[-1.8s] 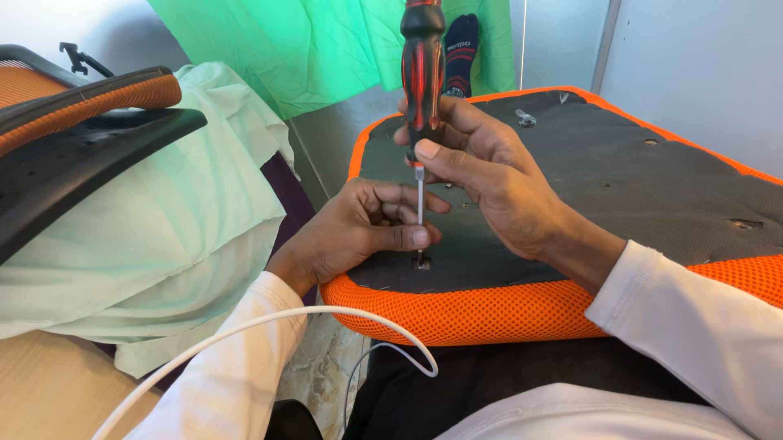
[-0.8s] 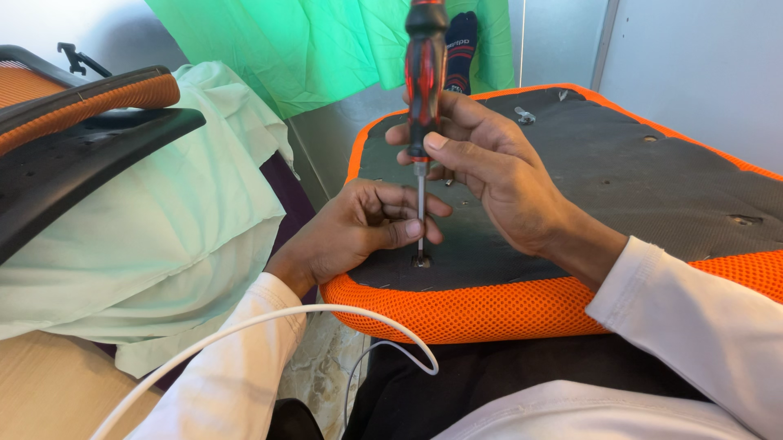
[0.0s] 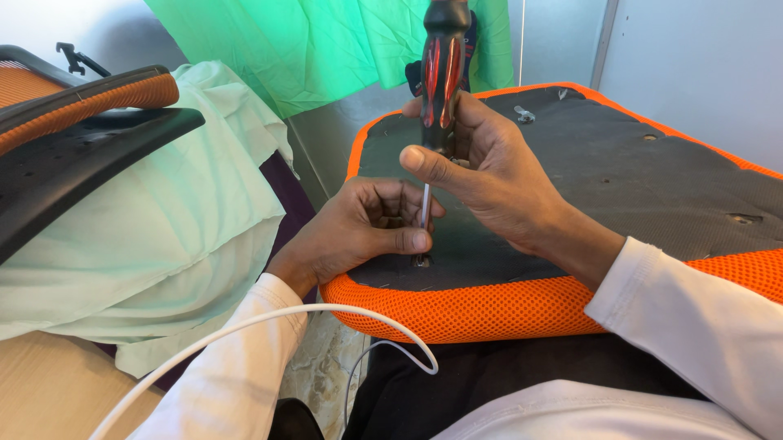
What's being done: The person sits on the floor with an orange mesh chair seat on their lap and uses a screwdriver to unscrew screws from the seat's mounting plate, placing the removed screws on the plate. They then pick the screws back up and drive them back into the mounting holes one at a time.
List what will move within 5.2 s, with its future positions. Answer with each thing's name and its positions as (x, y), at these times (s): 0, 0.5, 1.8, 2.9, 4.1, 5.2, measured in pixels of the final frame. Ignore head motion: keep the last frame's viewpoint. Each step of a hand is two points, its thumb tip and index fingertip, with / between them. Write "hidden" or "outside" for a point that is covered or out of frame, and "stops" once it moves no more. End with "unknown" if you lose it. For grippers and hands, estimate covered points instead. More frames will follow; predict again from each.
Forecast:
red and black screwdriver: (439, 116) (419, 115) (419, 119) (416, 120) stops
left hand: (426, 242)/(436, 217) (428, 239)/(439, 221) (424, 233)/(440, 221) (424, 243)/(433, 212) (423, 230)/(441, 218) (418, 224)/(442, 217)
right hand: (413, 158)/(409, 116) (411, 161)/(411, 119) (430, 146)/(406, 106) (409, 168)/(408, 127) (427, 146)/(407, 101) (418, 158)/(408, 110)

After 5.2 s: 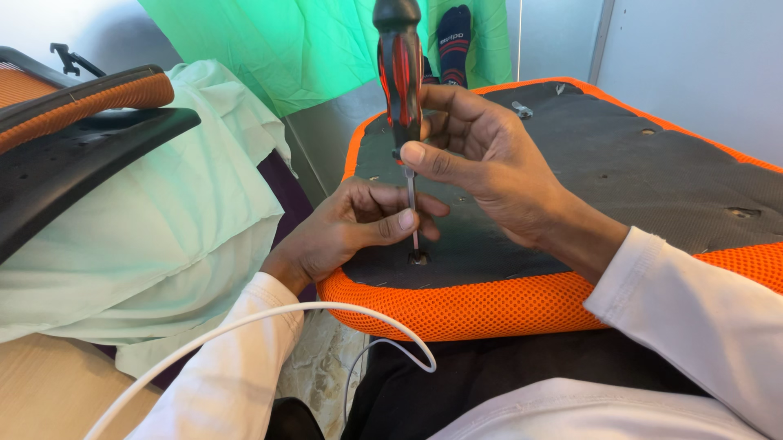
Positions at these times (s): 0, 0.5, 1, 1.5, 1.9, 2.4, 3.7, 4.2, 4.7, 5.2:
red and black screwdriver: (405, 115) (397, 118) (400, 117) (414, 115) (401, 117) (414, 117) (403, 117) (416, 115) (424, 116) (414, 117)
left hand: (414, 222)/(439, 214) (413, 223)/(444, 199) (413, 231)/(438, 211) (414, 229)/(438, 212) (413, 227)/(434, 217) (415, 224)/(439, 210) (410, 222)/(430, 210) (416, 229)/(435, 204) (426, 239)/(433, 220) (421, 230)/(442, 220)

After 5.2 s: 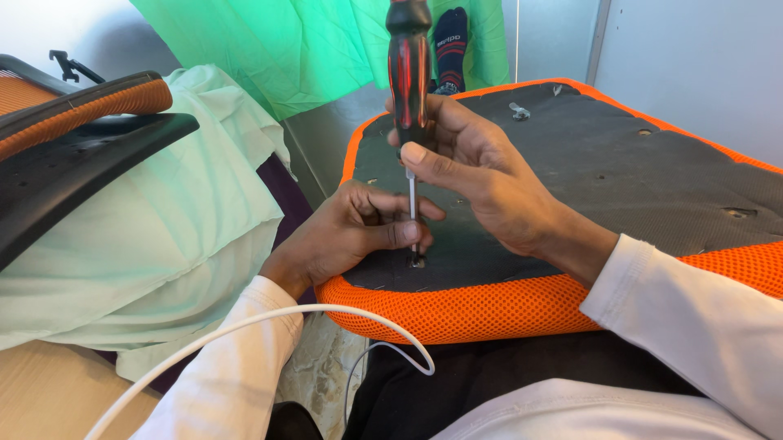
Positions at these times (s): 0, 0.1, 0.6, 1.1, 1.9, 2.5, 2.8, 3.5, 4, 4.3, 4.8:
left hand: (418, 231)/(439, 221) (415, 229)/(439, 216) (410, 226)/(436, 213) (411, 232)/(437, 206) (410, 227)/(435, 215) (424, 232)/(435, 201) (413, 227)/(430, 198) (413, 230)/(427, 205) (409, 224)/(427, 207) (411, 228)/(427, 208) (412, 225)/(426, 215)
right hand: (410, 155)/(392, 117) (418, 150)/(394, 112) (412, 150)/(399, 104) (409, 154)/(397, 102) (411, 157)/(403, 110) (403, 160)/(401, 115) (414, 152)/(407, 101) (415, 151)/(395, 104) stops

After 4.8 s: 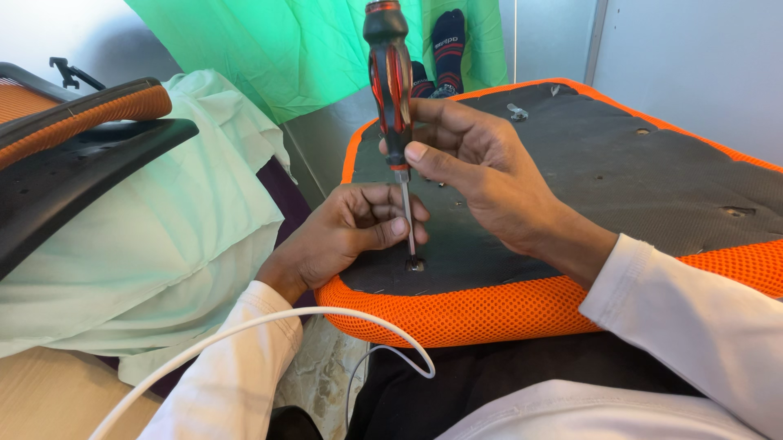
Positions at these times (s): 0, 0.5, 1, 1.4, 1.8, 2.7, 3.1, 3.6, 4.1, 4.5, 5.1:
red and black screwdriver: (395, 122) (404, 121) (419, 121) (410, 121) (400, 121) (433, 119) (419, 120) (434, 115) (483, 87) (589, 44) (542, 103)
left hand: (411, 227)/(424, 217) (409, 232)/(430, 218) (413, 236)/(428, 218) (411, 235)/(427, 219) (409, 235)/(430, 223) (415, 242)/(436, 217) (410, 241)/(437, 221) (406, 209)/(430, 207) (407, 215)/(426, 200) (404, 215)/(409, 165) (406, 217)/(421, 185)
right hand: (413, 153)/(395, 112) (404, 162)/(406, 113) (400, 163)/(406, 112) (405, 158)/(405, 112) (409, 155)/(405, 106) (402, 165)/(412, 90) (402, 156)/(408, 110) (405, 150)/(415, 118) (449, 91)/(457, 73) (530, 62)/(546, 40) (508, 124)/(527, 133)

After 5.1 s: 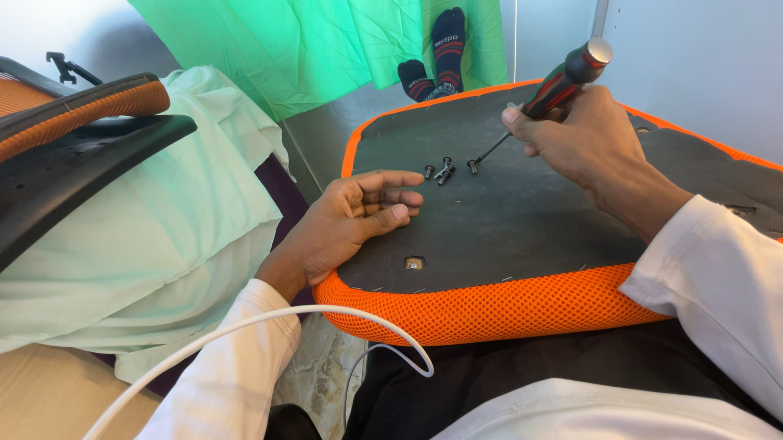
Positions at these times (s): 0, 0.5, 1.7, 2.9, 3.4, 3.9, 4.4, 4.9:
red and black screwdriver: (544, 100) (553, 89) (522, 109) (522, 108) (521, 109) (518, 112) (519, 111) (510, 127)
dark metal screw: (443, 178) (443, 178) (443, 178) (443, 178) (443, 178) (440, 181) (457, 197) (457, 197)
right hand: (510, 121)/(529, 131) (515, 104)/(526, 122) (484, 130)/(506, 138) (484, 134)/(501, 132) (482, 135)/(495, 129) (479, 137)/(494, 139) (481, 134)/(489, 127) (478, 155)/(483, 133)

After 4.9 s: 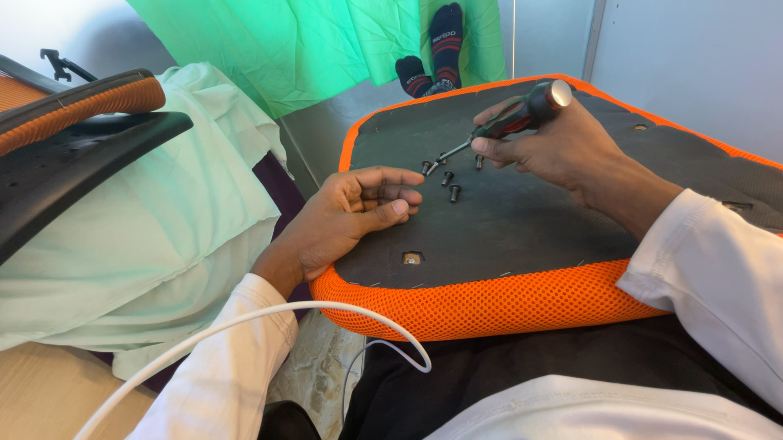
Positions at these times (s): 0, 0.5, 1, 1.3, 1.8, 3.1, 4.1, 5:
red and black screwdriver: (508, 122) (511, 117) (514, 118) (515, 120) (509, 123) (677, 89) (715, 139) (659, 151)
orange mesh chair seat: (552, 200) (552, 200) (552, 200) (552, 200) (552, 200) (552, 200) (538, 202) (515, 194)
pair of metal screws: (429, 167) (422, 169) (411, 159) (411, 159) hidden (416, 182) (409, 178) (392, 167)
left hand: (408, 209)/(422, 181) (404, 207)/(419, 178) (406, 190)/(383, 154) (405, 172)/(377, 127) (418, 162)/(440, 147) (421, 194)/(425, 181) (415, 189)/(426, 179) (391, 175)/(402, 166)
right hand: (476, 151)/(480, 129) (476, 142)/(479, 137) (475, 148)/(475, 140) (475, 148)/(476, 139) (473, 151)/(473, 139) (632, 116)/(648, 118) (709, 143)/(691, 147) (618, 164)/(632, 163)

